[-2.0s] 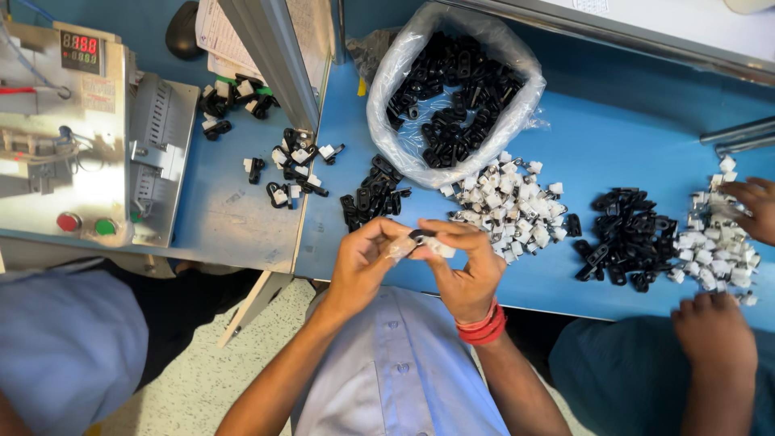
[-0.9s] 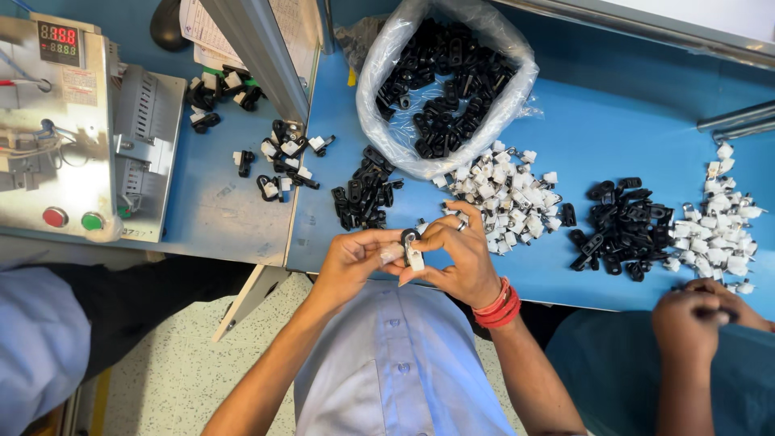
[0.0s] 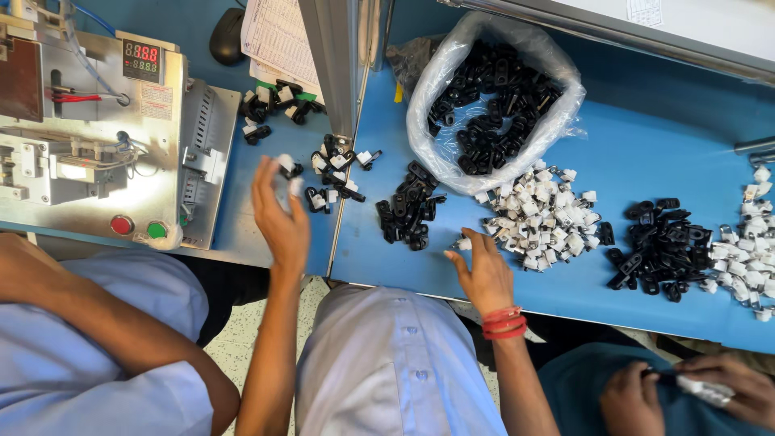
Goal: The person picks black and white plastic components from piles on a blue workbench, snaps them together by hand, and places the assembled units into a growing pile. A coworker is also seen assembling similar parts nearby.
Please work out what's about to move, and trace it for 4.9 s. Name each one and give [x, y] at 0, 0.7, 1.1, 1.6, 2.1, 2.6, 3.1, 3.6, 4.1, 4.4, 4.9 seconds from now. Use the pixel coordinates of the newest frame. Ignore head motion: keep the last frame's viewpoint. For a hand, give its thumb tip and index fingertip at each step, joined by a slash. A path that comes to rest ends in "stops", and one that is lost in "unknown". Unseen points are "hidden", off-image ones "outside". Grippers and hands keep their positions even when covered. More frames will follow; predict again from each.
black plastic clip: [292, 171] [272, 155] stops
white plastic connector: [285, 161] [265, 149] stops
black plastic clip: hidden hidden [382, 218] [433, 243] [438, 286] [442, 261] [461, 257] [478, 258] [469, 250] [461, 264] [470, 256]
white plastic connector: [464, 243] [452, 231] [438, 225] [443, 231] [443, 273] [454, 264] [476, 258] [500, 259] [488, 261] [469, 280] [473, 276]
left hand: [303, 192]/[288, 166] [356, 205]/[341, 204] [390, 214]/[389, 191] [421, 232]/[428, 219] [425, 272]/[430, 258] [433, 261]/[443, 245] [441, 261]/[448, 256] [454, 264]/[463, 257] [449, 256]/[455, 248] [446, 257]/[451, 253] [455, 259]/[464, 247]
right hand: [446, 251]/[462, 230] [448, 236]/[450, 220] [433, 233]/[438, 208] [442, 237]/[444, 217] [445, 274]/[442, 252] [445, 273]/[454, 250] [466, 261]/[493, 233] [482, 262]/[509, 241] [470, 260]/[501, 257] [448, 290]/[473, 266] [451, 287]/[480, 262]

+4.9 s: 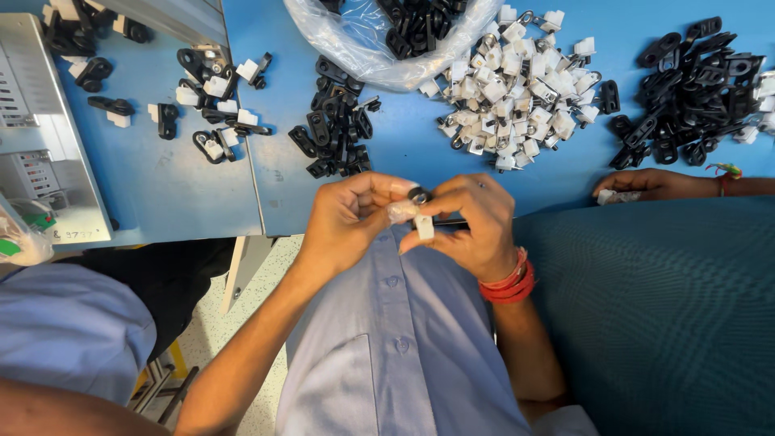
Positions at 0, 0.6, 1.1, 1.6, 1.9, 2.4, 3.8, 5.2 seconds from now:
black plastic clip: [419, 197] [437, 189] [425, 177] hidden hidden hidden hidden hidden
white plastic connector: [424, 226] [442, 212] [442, 190] hidden hidden hidden hidden hidden
black plastic clip: hidden hidden hidden hidden hidden [375, 161] [401, 196] [409, 227]
white plastic connector: hidden hidden hidden hidden [484, 134] [433, 174] [411, 203] [428, 233]
left hand: [404, 204]/[413, 185] [411, 205]/[421, 170] [402, 192]/[415, 162] [228, 126]/[187, 99] [342, 147]/[326, 120] [376, 181]/[357, 149] [400, 223]/[388, 204] [390, 221]/[405, 220]
right hand: [400, 246]/[430, 205] [406, 228]/[450, 193] [413, 211]/[441, 177] [475, 144]/[505, 118] [464, 135]/[482, 117] [423, 184]/[440, 172] [416, 212]/[416, 190] [418, 233]/[434, 218]

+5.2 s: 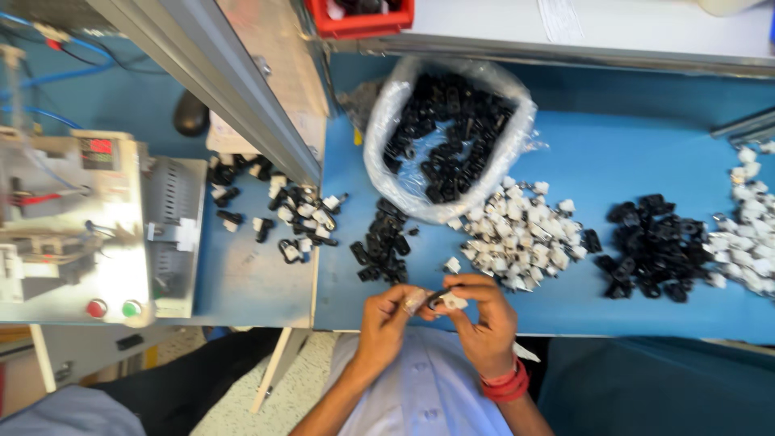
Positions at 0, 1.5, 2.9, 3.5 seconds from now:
white plastic connector: [453, 302] [448, 324] hidden hidden
white plastic connector: [452, 265] [452, 265] [442, 285] [456, 277]
black plastic clip: hidden hidden [388, 240] [453, 286]
left hand: [419, 296]/[430, 297] [427, 317]/[437, 294] [404, 250]/[400, 229] [438, 291]/[443, 264]
right hand: [444, 302]/[458, 289] [429, 344]/[456, 309] [442, 292]/[445, 276] [460, 286]/[461, 271]

